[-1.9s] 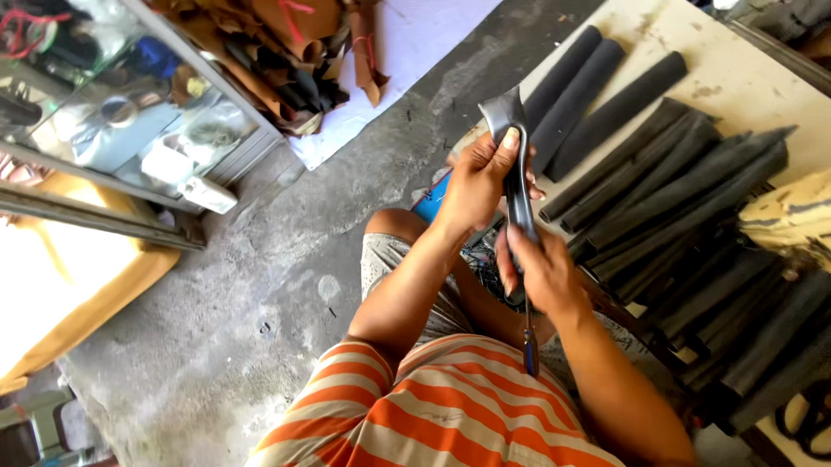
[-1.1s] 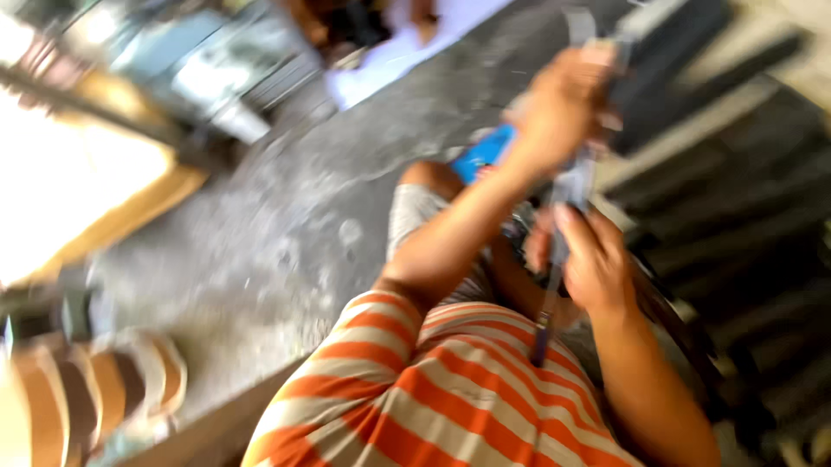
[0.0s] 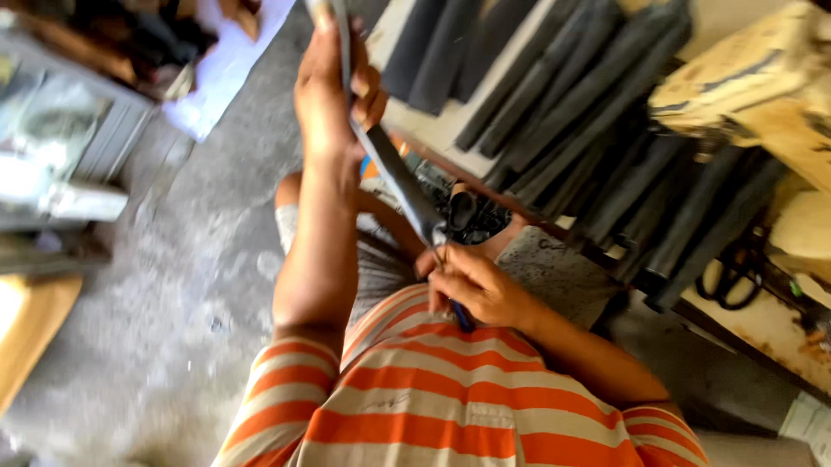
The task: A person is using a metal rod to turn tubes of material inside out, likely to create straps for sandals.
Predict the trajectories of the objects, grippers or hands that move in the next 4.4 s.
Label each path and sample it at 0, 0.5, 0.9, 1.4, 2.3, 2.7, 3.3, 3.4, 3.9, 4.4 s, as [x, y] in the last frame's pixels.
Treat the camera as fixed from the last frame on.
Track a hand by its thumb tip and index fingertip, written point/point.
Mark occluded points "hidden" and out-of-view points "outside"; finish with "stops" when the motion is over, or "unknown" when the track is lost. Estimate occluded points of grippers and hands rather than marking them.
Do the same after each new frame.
metal rod with blue handle: [441, 266] [467, 222] [480, 245] [501, 261] [504, 257] [500, 259] [505, 258] [507, 254] [459, 111] [475, 90]
black leather tube: [370, 136] [398, 50] [483, 3] [541, 53] stops
black leather tube: [491, 39] [491, 39] [491, 39] [491, 39] [491, 39] [491, 39] outside outside [438, 116] [448, 119]
left hand: [326, 20]/[363, 27] [395, 60]/[426, 70] outside/[499, 8] [553, 60]/[528, 48] [513, 32]/[513, 40] [457, 70]/[451, 67] [496, 37]/[485, 14] [500, 11]/outside [439, 162]/[435, 153] [457, 192]/[465, 191]
right hand: [435, 276]/[422, 276] [479, 243]/[460, 259] [544, 320]/[558, 331] [538, 323]/[555, 335] [537, 316]/[560, 332] [534, 316]/[552, 333] [535, 322]/[549, 337] [533, 320]/[545, 329] [453, 217]/[458, 230] [469, 196]/[465, 219]

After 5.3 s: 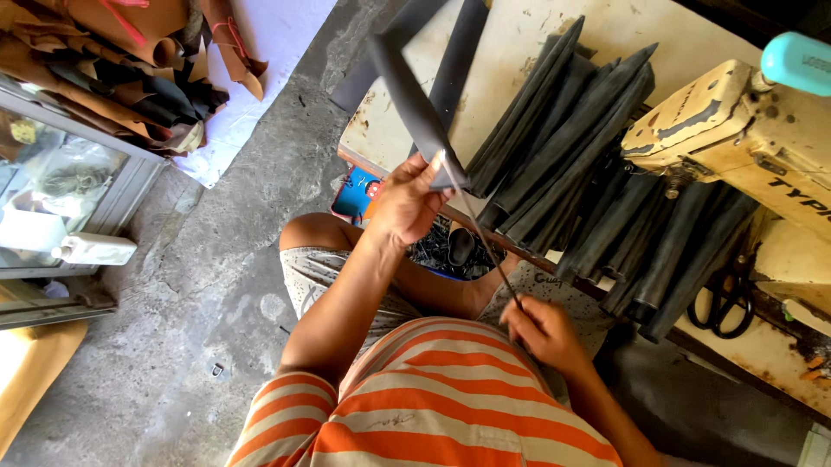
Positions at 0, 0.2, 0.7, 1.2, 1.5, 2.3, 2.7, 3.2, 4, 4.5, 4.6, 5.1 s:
metal rod with blue handle: [487, 246] [507, 252] [482, 242] [476, 237] [478, 244] [491, 254] [472, 247] [486, 238] [518, 341] [533, 361] [535, 363] [535, 380]
black leather tube: [415, 110] [431, 121] [400, 120] [391, 125] [359, 124] [358, 196] [343, 173] [376, 159] [531, 291] outside outside outside
left hand: [437, 160]/[445, 160] [465, 161]/[468, 161] [428, 140]/[438, 143] [425, 145]/[433, 145] [438, 161]/[438, 155] [446, 192]/[456, 182] [429, 163]/[443, 192] [452, 172]/[453, 160] [516, 260]/[509, 253] [543, 310]/[533, 289] [551, 315]/[541, 298] [529, 333]/[512, 305]
right hand: [508, 311]/[505, 327] [526, 321]/[519, 332] [512, 305]/[505, 320] [504, 299]/[497, 315] [504, 300]/[500, 317] [506, 298]/[516, 325] [504, 307]/[506, 328] [504, 295]/[501, 322] [542, 270]/[517, 257] [550, 294]/[569, 314] [564, 310]/[572, 326] [533, 321]/[554, 331]

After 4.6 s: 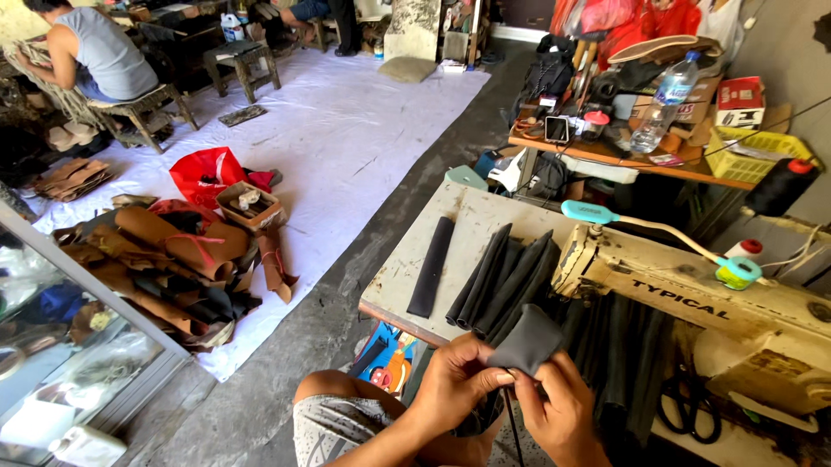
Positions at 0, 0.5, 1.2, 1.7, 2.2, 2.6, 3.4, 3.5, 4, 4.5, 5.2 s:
metal rod with blue handle: [513, 425] [521, 455] hidden hidden hidden hidden [520, 438] [520, 441] hidden hidden hidden
black leather tube: [526, 340] [508, 368] [506, 373] [494, 363] [490, 365] [498, 379] [510, 370] [511, 366] [482, 356] [497, 358] [511, 393]
left hand: [512, 375]/[505, 369] [497, 386]/[486, 375] [501, 392]/[490, 380] [490, 378]/[480, 378] [491, 381]/[486, 379] [489, 391]/[477, 391] [509, 395]/[495, 402] [507, 400]/[495, 400] [485, 395]/[495, 384] [489, 388]/[488, 386] [494, 379]/[490, 368]
right hand: [520, 372]/[533, 390] [507, 395]/[526, 408] [504, 395]/[517, 406] [499, 377]/[517, 395] [502, 375]/[521, 398] [509, 394]/[524, 416] [497, 384]/[476, 357] [490, 379]/[476, 361] [478, 411]/[476, 434] [488, 416]/[490, 424] [508, 426]/[506, 420]

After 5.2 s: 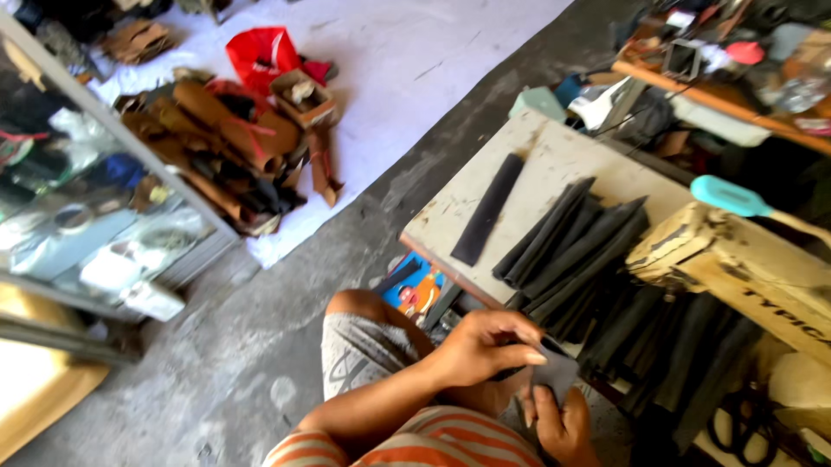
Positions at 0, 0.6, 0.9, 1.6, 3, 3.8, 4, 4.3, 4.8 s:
metal rod with blue handle: hidden [512, 372] [497, 352] [511, 373] [475, 317] [481, 329] [478, 332] [477, 330] [492, 359]
black leather tube: [551, 371] [479, 295] [467, 286] [469, 315] [458, 259] [440, 276] [445, 278] [444, 271] [463, 298]
left hand: [539, 359]/[537, 345] [463, 252]/[465, 263] [446, 251]/[450, 257] [448, 283]/[448, 297] [390, 233]/[409, 232] [412, 237]/[425, 238] [421, 241]/[432, 244] [421, 233]/[430, 225] [456, 264]/[462, 264]
right hand: [535, 394]/[535, 389] [511, 386]/[514, 413] [502, 368]/[497, 388] [515, 389]/[511, 401] [479, 344]/[475, 366] [484, 347]/[485, 367] [481, 347]/[475, 364] [480, 347]/[474, 363] [489, 381]/[506, 394]

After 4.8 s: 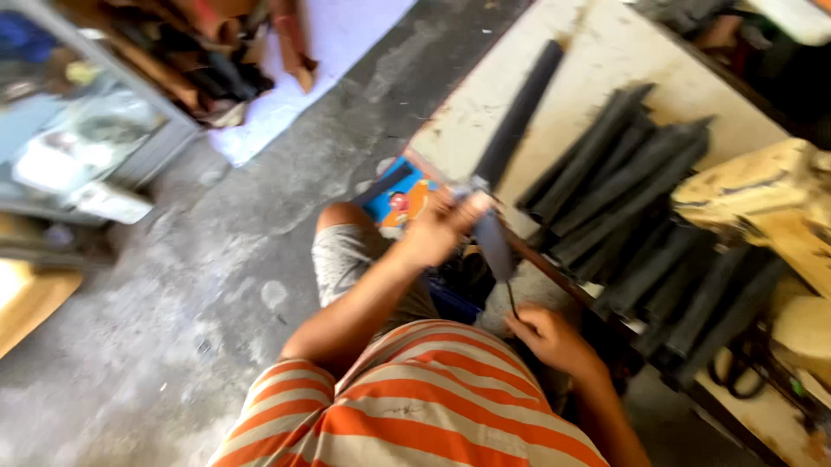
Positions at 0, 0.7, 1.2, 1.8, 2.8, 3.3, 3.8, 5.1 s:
metal rod with blue handle: [510, 296] hidden hidden [493, 287] [469, 278] [525, 313] [611, 378] [613, 315]
black leather tube: [488, 233] [502, 262] [468, 193] [428, 132] [417, 163] [504, 130] hidden hidden
left hand: [490, 199]/[494, 196] [493, 226]/[508, 235] [475, 198]/[485, 207] [432, 124]/[454, 145] [389, 106]/[423, 111] [558, 77]/[546, 69] unknown
right hand: [506, 319]/[522, 332] [505, 313]/[500, 321] [492, 284]/[500, 293] [456, 218]/[451, 236] [470, 303]/[458, 283] [544, 377]/[534, 367] [593, 371]/[583, 354] [540, 340]/[526, 339]

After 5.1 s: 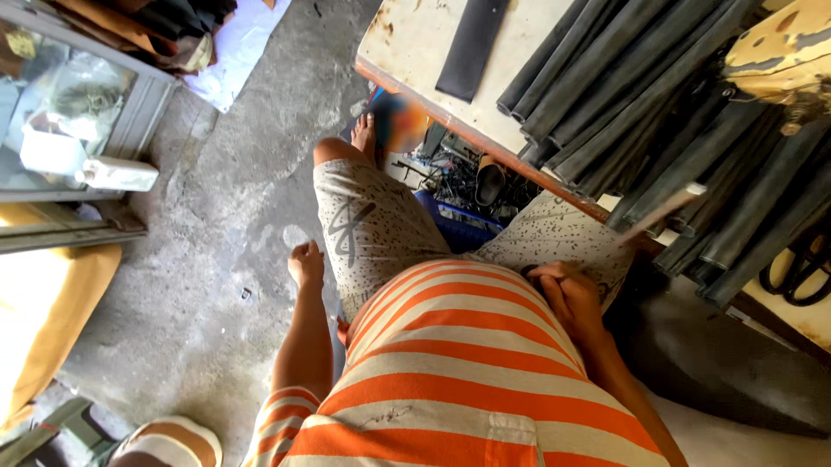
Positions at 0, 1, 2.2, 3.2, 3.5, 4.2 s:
metal rod with blue handle: [630, 233] [645, 220] [649, 249] [517, 67] [518, 70] [497, 197]
black leather tube: hidden hidden [382, 170] [428, 97] [428, 93] [393, 35]
left hand: [313, 242]/[312, 245] [278, 223]/[281, 228] [359, 127]/[336, 106] [431, 170]/[443, 176] [439, 169]/[450, 173] [421, 77]/[431, 84]
right hand: [544, 272]/[529, 273] [555, 274]/[535, 274] [552, 282]/[530, 275] [472, 181]/[465, 197] [474, 179]/[467, 197] [517, 251]/[513, 269]

